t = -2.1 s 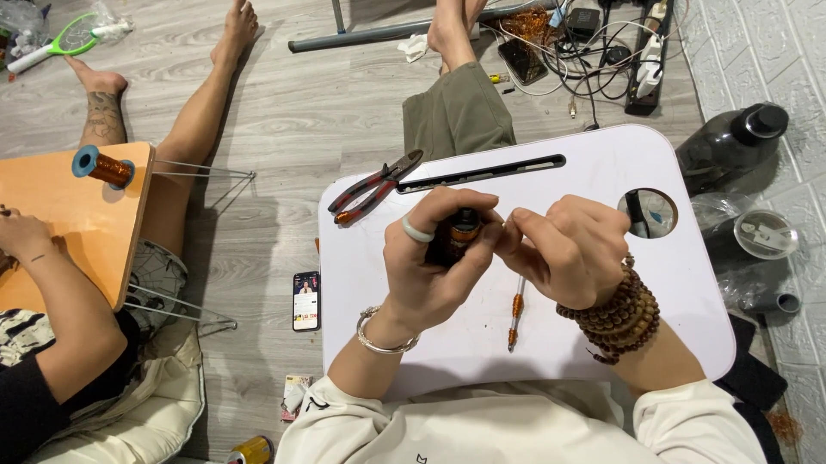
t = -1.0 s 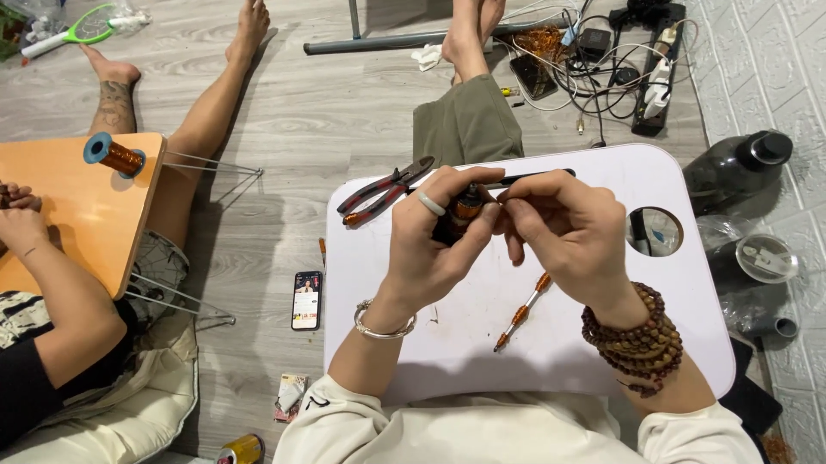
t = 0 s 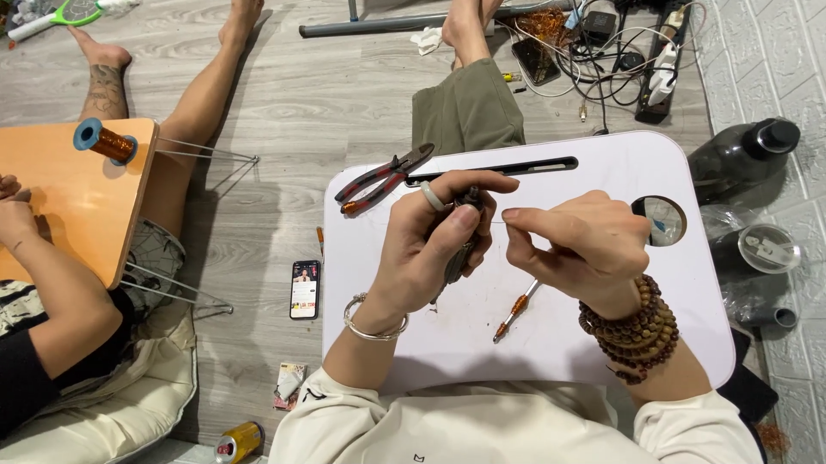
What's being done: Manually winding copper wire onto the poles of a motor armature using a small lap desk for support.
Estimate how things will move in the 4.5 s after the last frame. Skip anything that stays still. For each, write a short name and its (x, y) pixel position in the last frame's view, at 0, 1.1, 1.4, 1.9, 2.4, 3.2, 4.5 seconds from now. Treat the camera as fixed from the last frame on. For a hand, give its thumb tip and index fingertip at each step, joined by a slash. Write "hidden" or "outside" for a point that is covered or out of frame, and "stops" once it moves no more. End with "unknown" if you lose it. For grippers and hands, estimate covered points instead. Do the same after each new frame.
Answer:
motor armature with copper windings: (462, 232) (468, 203) (473, 199) (478, 215) (481, 196) (491, 209) (484, 234)
left hand: (468, 212)/(506, 184) (485, 219)/(495, 149) (500, 224)/(504, 153) (499, 232)/(516, 166) (500, 225)/(497, 145) (489, 229)/(509, 178) (504, 261)/(520, 198)
right hand: (505, 214)/(508, 212) (524, 218)/(531, 213) (524, 220)/(529, 209) (523, 209)/(522, 197) (529, 202)/(525, 181) (527, 225)/(528, 214) (526, 248)/(529, 227)

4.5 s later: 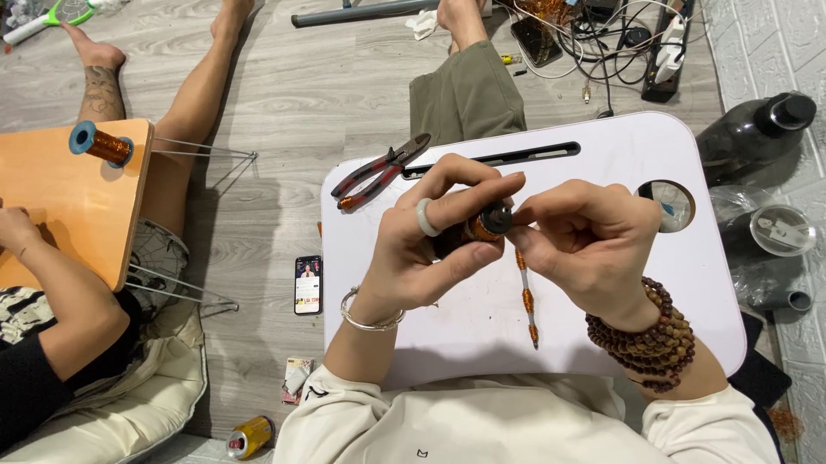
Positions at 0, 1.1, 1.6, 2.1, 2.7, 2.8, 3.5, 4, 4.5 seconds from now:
left hand: (499, 254)/(513, 189) (481, 264)/(512, 222) (485, 262)/(513, 219) (480, 258)/(511, 218) (480, 257)/(508, 220) (481, 253)/(509, 220) (480, 257)/(505, 222) (481, 264)/(506, 226) (477, 267)/(511, 225)
right hand: (523, 239)/(526, 218) (512, 254)/(526, 244) (516, 259)/(520, 241) (519, 255)/(525, 237) (510, 249)/(517, 236) (511, 250)/(519, 237) (511, 255)/(515, 243) stops

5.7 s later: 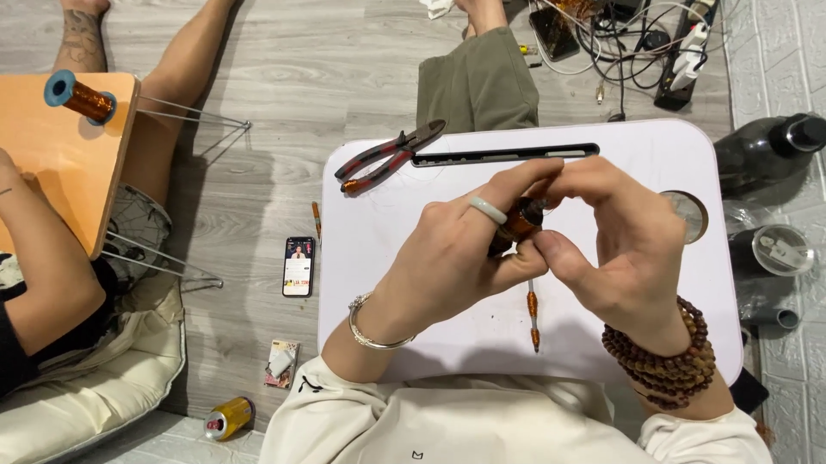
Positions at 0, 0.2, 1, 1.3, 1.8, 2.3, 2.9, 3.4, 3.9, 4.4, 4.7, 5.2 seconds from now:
motor armature with copper windings: (516, 226) (519, 226) (525, 228) (518, 228) (499, 242) (515, 204) (515, 225) (507, 239) (509, 243) (512, 236) (511, 242) (520, 235)
thin metal rod wrapped with copper wire: (532, 303) (532, 303) (532, 303) (532, 303) (532, 303) (541, 305) (553, 309) (560, 307) stops
left hand: (552, 254)/(548, 162) (539, 251)/(543, 163) (531, 246)/(534, 163) (523, 249)/(528, 154) (527, 261)/(518, 207) (539, 219)/(552, 175) (530, 248)/(563, 194) (530, 265)/(550, 224) (531, 265)/(547, 225) (519, 265)/(556, 219) (520, 272)/(553, 227) (525, 262)/(566, 215)
right hand: (544, 244)/(545, 197) (540, 248)/(539, 200) (528, 258)/(540, 218) (527, 257)/(531, 209) (549, 250)/(553, 229) (548, 227)/(559, 219) (551, 236)/(559, 228) (542, 255)/(552, 246) (545, 259)/(553, 248) (550, 252)/(562, 235) (551, 257)/(560, 240) (555, 245)/(566, 231)

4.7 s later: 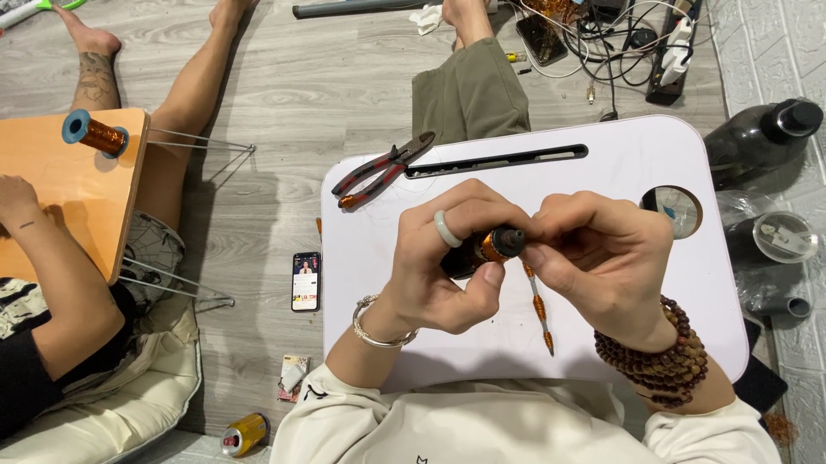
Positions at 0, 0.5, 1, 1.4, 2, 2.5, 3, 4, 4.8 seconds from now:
motor armature with copper windings: (487, 249) (494, 241) (489, 235) (494, 235) (502, 208) (497, 184) (490, 179) (503, 235) (496, 267)
thin metal rod wrapped with copper wire: (538, 305) (541, 309) (535, 310) (535, 305) (533, 305) (523, 296) (535, 349) (530, 337) (530, 343)
left hand: (497, 277)/(524, 232) (500, 267)/(535, 220) (497, 257)/(529, 213) (501, 259)/(529, 215) (513, 233)/(536, 158) (497, 198)/(517, 141) (499, 196)/(518, 142) (507, 271)/(542, 197) (504, 300)/(541, 238)
right hand: (530, 261)/(536, 244) (533, 249)/(542, 234) (538, 236)/(542, 214) (540, 240)/(547, 219) (540, 223)/(545, 210) (531, 200)/(539, 193) (523, 183)/(528, 182) (539, 253)/(555, 253) (538, 287)/(554, 268)

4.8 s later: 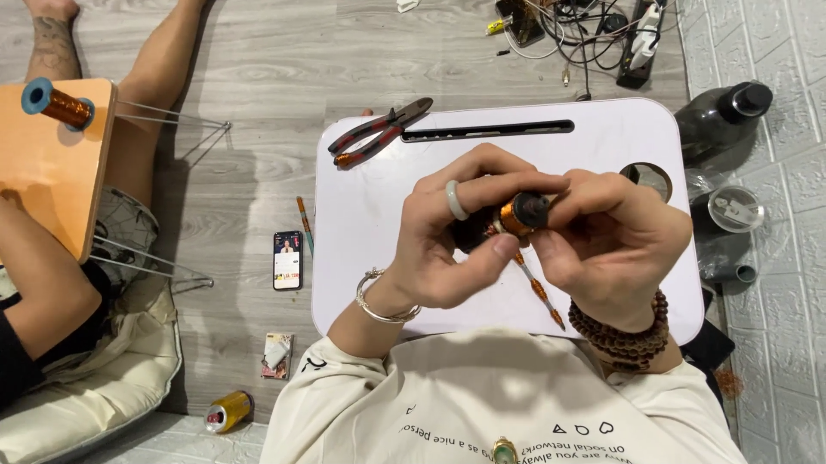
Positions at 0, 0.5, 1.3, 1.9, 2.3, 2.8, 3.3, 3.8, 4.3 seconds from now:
motor armature with copper windings: (507, 219) (503, 232) (496, 225) (494, 236) (492, 254) (501, 229) (495, 231) (498, 234) (515, 229)
thin metal rod wrapped with copper wire: (538, 289) (533, 281) (536, 260) stops
left hand: (514, 250)/(551, 190) (525, 266)/(551, 195) (505, 257)/(542, 197) (495, 267)/(538, 215) (496, 281)/(531, 237) (478, 254)/(530, 208) (478, 260)/(519, 212) (519, 257)/(541, 198) (536, 260)/(557, 187)
right hand: (541, 244)/(557, 224) (546, 253)/(558, 226) (542, 243)/(547, 214) (533, 256)/(541, 226) (531, 274)/(540, 250) (531, 251)/(542, 227) (526, 256)/(539, 235) (534, 249)/(551, 236) (548, 244)/(561, 211)

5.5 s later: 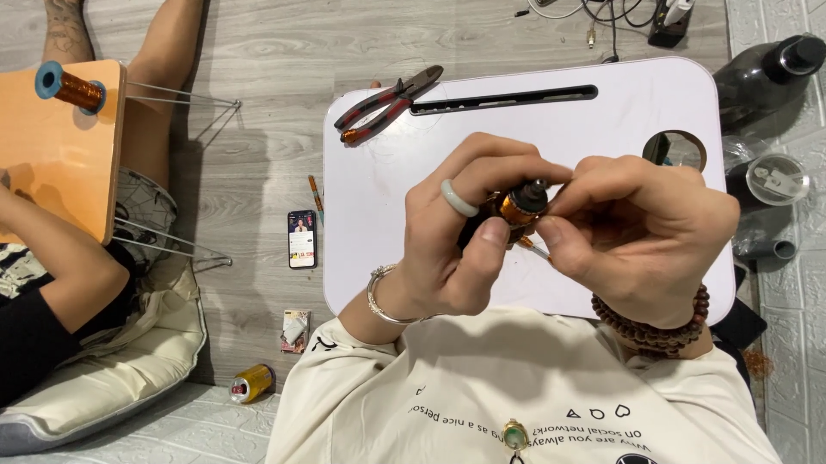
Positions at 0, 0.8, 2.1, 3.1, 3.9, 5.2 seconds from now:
motor armature with copper windings: (515, 211) (518, 223) (519, 205) (511, 208) (506, 196) (523, 205)
left hand: (506, 225)/(553, 173) (514, 252)/(548, 204) (527, 225)/(565, 138) (547, 229)/(563, 141) (548, 212)/(535, 129) (546, 192)/(536, 134)
right hand: (544, 233)/(561, 213) (558, 244)/(566, 217) (560, 222)/(571, 205) (555, 221)/(561, 205) (548, 217)/(558, 150) (524, 230)/(532, 177)

